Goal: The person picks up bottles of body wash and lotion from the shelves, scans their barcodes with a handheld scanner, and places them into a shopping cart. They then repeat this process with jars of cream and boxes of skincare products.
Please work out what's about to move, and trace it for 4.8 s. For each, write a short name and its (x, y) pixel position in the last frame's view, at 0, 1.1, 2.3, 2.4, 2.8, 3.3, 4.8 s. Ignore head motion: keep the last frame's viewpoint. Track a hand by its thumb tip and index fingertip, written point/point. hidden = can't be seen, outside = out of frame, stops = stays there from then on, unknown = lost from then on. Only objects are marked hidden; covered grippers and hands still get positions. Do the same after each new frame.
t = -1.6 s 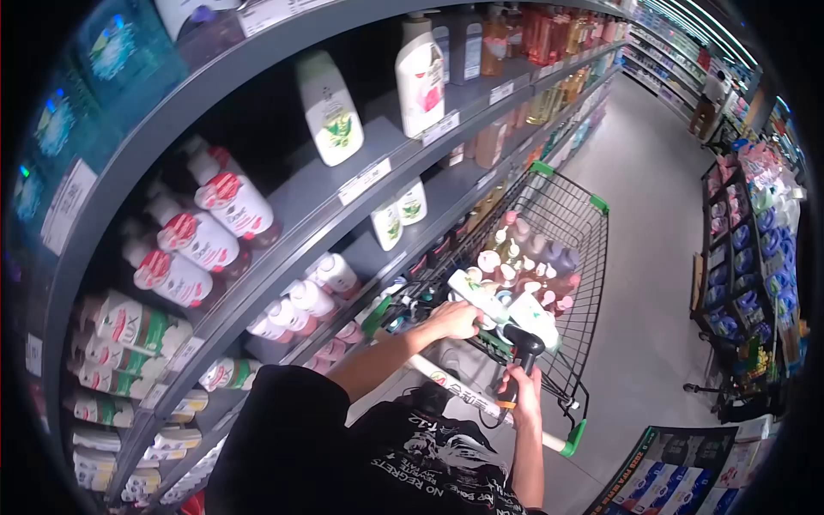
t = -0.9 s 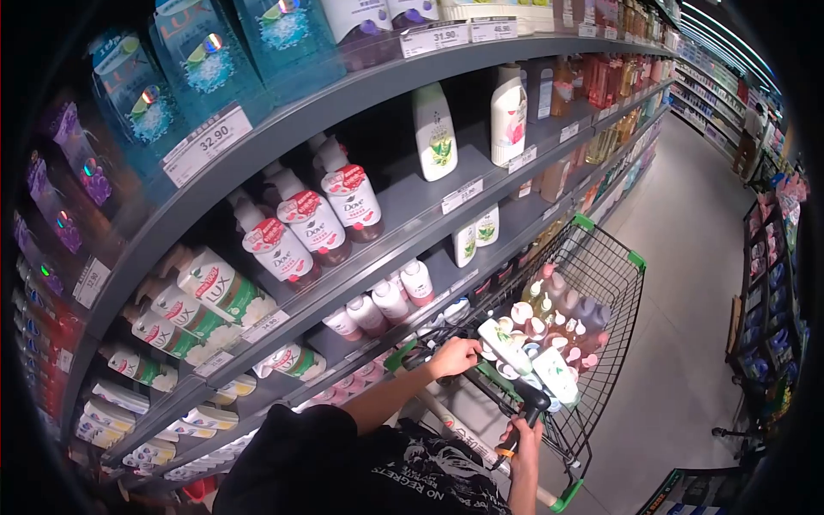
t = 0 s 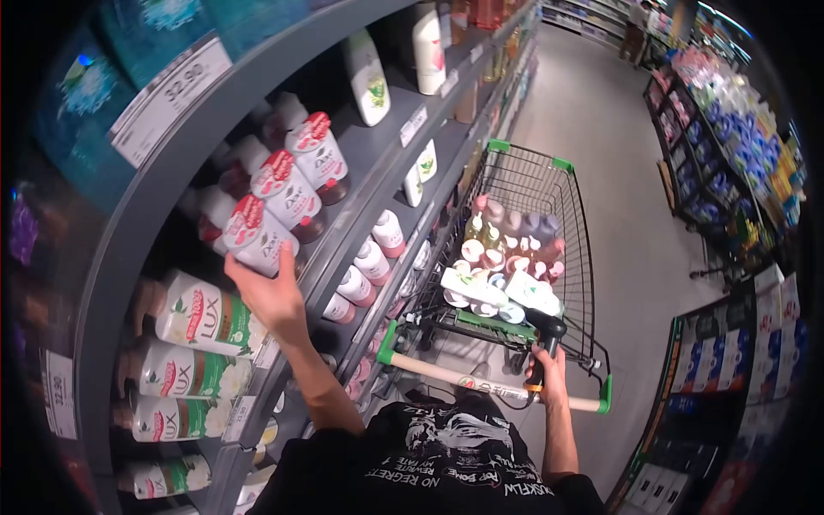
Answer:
black handheld barcode scanner: (547, 332) (536, 307) (515, 312) (514, 311) (518, 309) (521, 309) (527, 311)
red and white Dove pump bottle: (259, 238) (446, 295) (452, 285) (455, 278) (485, 241) (474, 267) (476, 262)
left hand: (285, 244)/(238, 245) (426, 288)/(449, 265) (450, 261)/(471, 265) (453, 263)/(470, 270) (488, 262)/(491, 233) (469, 269)/(482, 261) (306, 197)/(255, 196)
right hand: (535, 349)/(538, 347) (538, 327)/(518, 311) (518, 337)/(504, 323) (518, 336)/(502, 321) (519, 336)/(504, 321) (522, 333)/(509, 326) (529, 334)/(512, 317)

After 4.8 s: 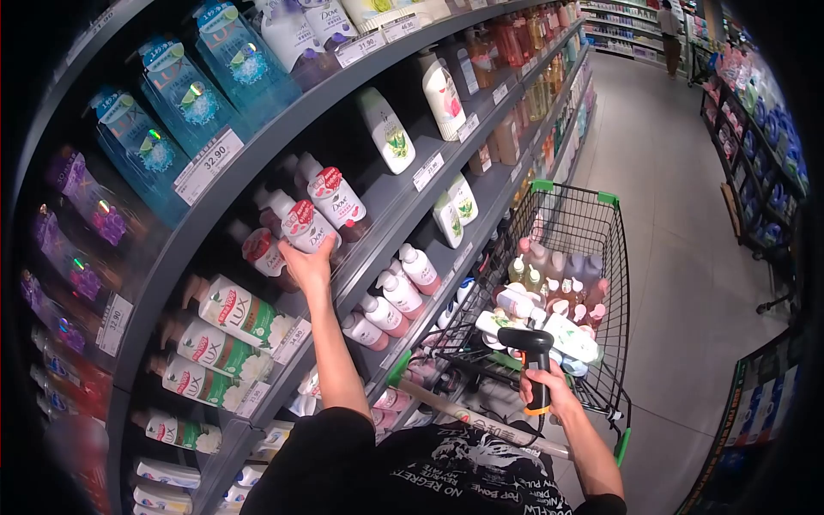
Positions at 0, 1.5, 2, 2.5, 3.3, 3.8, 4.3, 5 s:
black handheld barcode scanner: (532, 350) (518, 369) (521, 364) (530, 354) (571, 332) (537, 343) stops
red and white Dove pump bottle: (306, 228) (454, 344) (487, 313) (564, 287) (588, 294) stops
left hand: (331, 237)/(294, 234) (447, 316)/(478, 323) (488, 301)/(500, 310) (551, 302)/(565, 275) (569, 301)/(581, 284) (477, 349)/(477, 337) (372, 331)/(350, 330) (383, 338)/(358, 332)
right hand: (529, 373)/(518, 356) (521, 398)/(515, 389) (524, 395)/(514, 384) (530, 385)/(526, 384) (571, 349)/(552, 339) (537, 363)/(519, 350) (529, 367)/(517, 353) (527, 368)/(517, 353)

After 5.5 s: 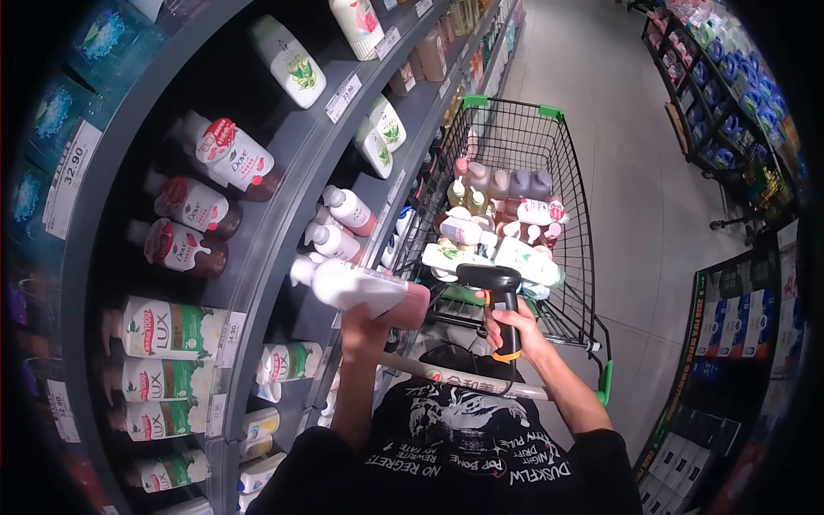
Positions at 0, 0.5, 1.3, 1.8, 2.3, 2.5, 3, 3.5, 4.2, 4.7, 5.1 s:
black handheld barcode scanner: (498, 287) (500, 295) (494, 303) (498, 292) (492, 296) (496, 291) (500, 293) (499, 295) (487, 309) (477, 324) (475, 322)
pink and white pump bottle: (367, 291) (395, 283) (425, 251) (472, 202) stops
pink and white pump bottle: (315, 267) (315, 267) (315, 267) (315, 267) (315, 267) (315, 267) (320, 270) (322, 299) (371, 296) (390, 297) (385, 281)
left hand: (360, 303)/(365, 274) (383, 260)/(426, 267) (423, 227)/(443, 237) (474, 212)/(486, 193) (468, 217)/(473, 201) (431, 234)/(431, 213) (341, 275)/(318, 260) (347, 307)/(318, 274) (356, 276)/(409, 277) (400, 282)/(427, 266) (387, 259)/(425, 248)
right hand: (498, 311)/(480, 294) (502, 322)/(481, 303) (500, 340)/(491, 328) (504, 324)/(494, 312) (499, 330)/(488, 311) (502, 325)/(492, 313) (505, 324)/(482, 303) (503, 325)/(481, 303) (501, 340)/(479, 325) (493, 359)/(475, 345) (494, 356)/(478, 345)

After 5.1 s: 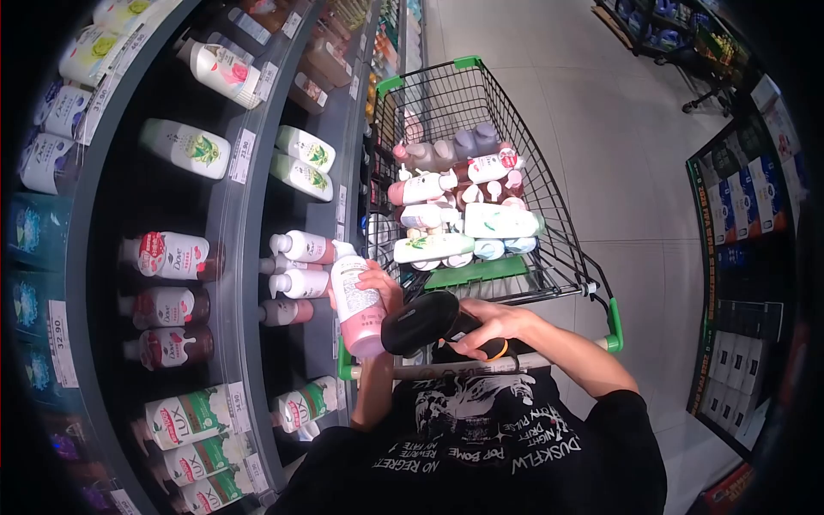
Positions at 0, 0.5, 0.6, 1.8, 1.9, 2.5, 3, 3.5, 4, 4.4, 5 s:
black handheld barcode scanner: (431, 322) (447, 296) (453, 288) (457, 267) (458, 266) (457, 312) (459, 365) (452, 390) (455, 427) (457, 454) (469, 480)
shopping cart with green trim: (463, 187) (463, 187) (463, 187) (462, 189) (463, 190) (461, 213) (466, 250) (463, 256) (465, 284) (465, 304) (466, 342)
pink and white pump bottle: (358, 300) (431, 202) (450, 200) (519, 213) stops
left hand: (333, 289)/(362, 264) (460, 217)/(444, 183) (475, 215)/(463, 178) (428, 300)/(423, 285) (428, 300)/(425, 282) (430, 329)/(427, 308) (433, 365)/(431, 344) (433, 378)/(430, 359) (434, 400)/(430, 383) (439, 419)/(435, 405) (444, 452)/(439, 441)
right hand: (460, 350)/(446, 342) (476, 330)/(458, 324) (482, 324)/(463, 320) (467, 293)/(442, 281) (466, 297)/(442, 284) (457, 335)/(447, 322) (461, 384)/(448, 367) (456, 410)/(447, 389) (459, 442)/(449, 425) (462, 469)/(452, 452) (476, 491)/(467, 476)

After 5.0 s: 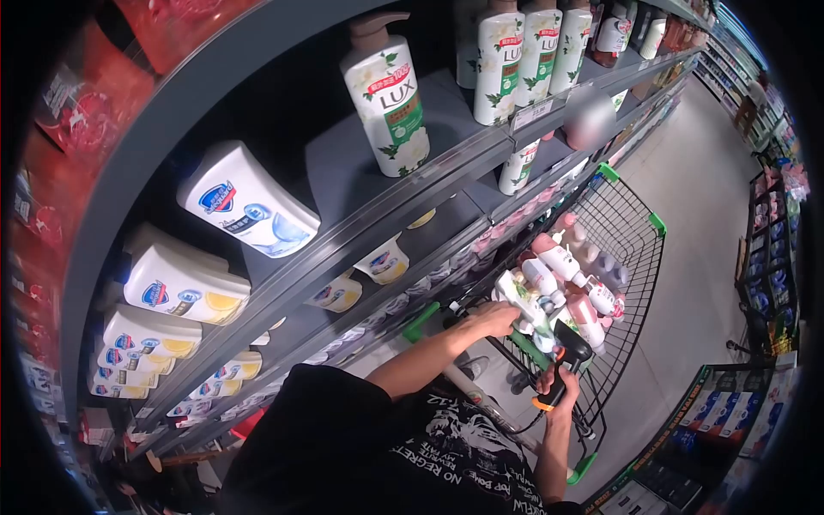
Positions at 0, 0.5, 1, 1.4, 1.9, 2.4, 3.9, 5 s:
black handheld barcode scanner: (570, 349) (535, 384) (512, 415) (509, 417) (512, 413) (524, 410) (528, 457) (534, 436)
shopping cart with green trim: (561, 290) (548, 323) stops
white and yellow Safeguard bottle with blue pump: (337, 294) (337, 294) (337, 299) (335, 281) (347, 293) (348, 354) (518, 366) (558, 279)
left hand: (508, 331)/(512, 318) (468, 358)/(475, 341) (360, 310)/(314, 304) (356, 275)/(306, 291) (362, 300)/(327, 287) (372, 372)/(339, 323) (531, 361)/(529, 352) (541, 293)/(574, 271)
right hand: (563, 368)/(557, 351) (530, 402)/(523, 382) (506, 432)/(500, 410) (500, 434)/(494, 416) (499, 429)/(494, 413) (513, 426)/(507, 410) (511, 481)/(512, 465) (517, 454)/(518, 446)

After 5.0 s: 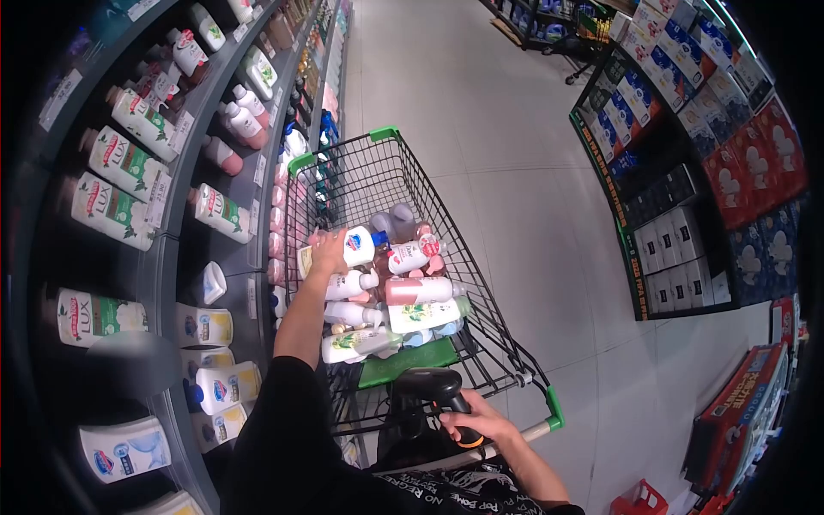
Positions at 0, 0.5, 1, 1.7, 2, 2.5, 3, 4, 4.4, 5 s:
black handheld barcode scanner: (438, 390) (409, 407) (395, 430) (402, 425) (405, 421) (404, 424) (414, 459) (492, 429) (508, 410) (506, 399)
white and yellow Safeguard bottle with blue pump: (221, 425) (221, 425) (223, 434) (227, 449) (230, 457) (235, 472) outside (346, 442) (399, 275) (425, 266)
left hand: (341, 275)/(344, 230) (304, 403)/(284, 378) (238, 435)/(229, 446) (195, 413)/(194, 433) (205, 414)/(205, 428) (264, 472)/(215, 467) outside/(244, 483) (323, 423)/(340, 398) (386, 306)/(401, 246) (413, 294)/(433, 244)
right hand: (440, 420)/(439, 409) (423, 440)/(397, 413) (413, 455)/(388, 435) (421, 451)/(399, 435) (422, 446)/(398, 430) (421, 450)/(398, 434) (437, 491)/(407, 466) (494, 467)/(481, 444) (504, 449)/(497, 428) (497, 438)/(491, 416)

